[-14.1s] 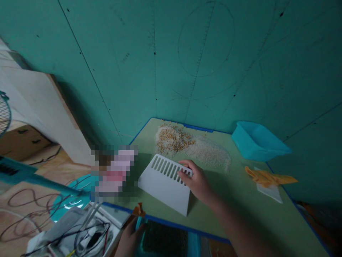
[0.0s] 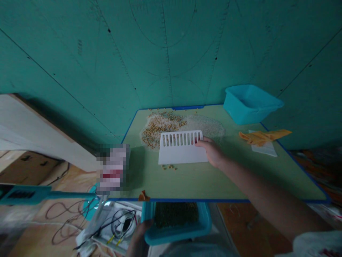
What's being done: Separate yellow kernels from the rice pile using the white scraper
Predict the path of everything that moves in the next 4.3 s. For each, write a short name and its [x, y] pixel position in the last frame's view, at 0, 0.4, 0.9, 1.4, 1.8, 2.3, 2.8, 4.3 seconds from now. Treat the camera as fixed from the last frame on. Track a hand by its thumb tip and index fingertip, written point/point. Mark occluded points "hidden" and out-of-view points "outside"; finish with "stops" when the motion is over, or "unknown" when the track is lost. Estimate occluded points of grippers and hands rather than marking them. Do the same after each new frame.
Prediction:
white slotted scraper: [182, 148] [182, 149] [182, 148] [181, 151] [179, 158] [178, 179] [179, 180] [177, 158]
small cluster of yellow kernels: [170, 167] [171, 169] [171, 169] [169, 172] [167, 180] hidden hidden hidden
left hand: [151, 216]/[153, 218] [152, 216]/[157, 207] [152, 217]/[157, 208] stops
right hand: [196, 145]/[194, 143] [195, 145]/[194, 144] [195, 145]/[194, 144] [194, 147]/[192, 145] [192, 152]/[189, 150] [194, 181]/[190, 176] [198, 187]/[190, 180] [188, 160]/[188, 156]

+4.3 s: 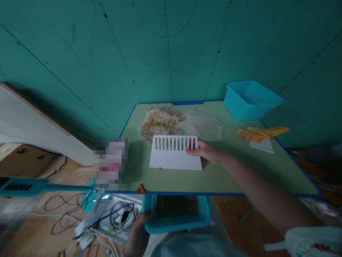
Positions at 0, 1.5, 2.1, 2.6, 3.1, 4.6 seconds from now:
white slotted scraper: [175, 153] [179, 153] [178, 174] [178, 171] [188, 129] [181, 143]
right hand: [186, 154]/[186, 151] [190, 155]/[189, 151] [192, 173]/[191, 168] [191, 170]/[187, 166] [198, 129]/[199, 126] [190, 139]/[190, 135]

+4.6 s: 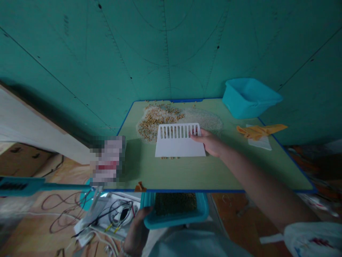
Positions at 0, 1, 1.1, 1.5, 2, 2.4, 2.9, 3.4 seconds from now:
white slotted scraper: [180, 141] [179, 150] [179, 152] [180, 153] [178, 167] [178, 169] [208, 127] [208, 151]
blue plastic tub with dark grains: [175, 208] [178, 209] [179, 209] [180, 210] [179, 210] [187, 209] [197, 210] [186, 207]
small cluster of yellow kernels: [170, 158] [172, 170] [172, 170] [173, 173] [173, 191] hidden hidden hidden
left hand: [153, 205]/[157, 197] [153, 208]/[157, 199] [153, 209]/[157, 201] [155, 208]/[159, 201] [154, 209]/[158, 201] [163, 208]/[167, 197] [172, 204]/[175, 189] [163, 204]/[167, 191]
right hand: [189, 137]/[188, 132] [189, 150]/[188, 147] [189, 151]/[188, 148] [191, 153]/[188, 150] [191, 166]/[190, 164] [191, 171]/[190, 167] [224, 127]/[220, 127] [219, 150]/[217, 148]

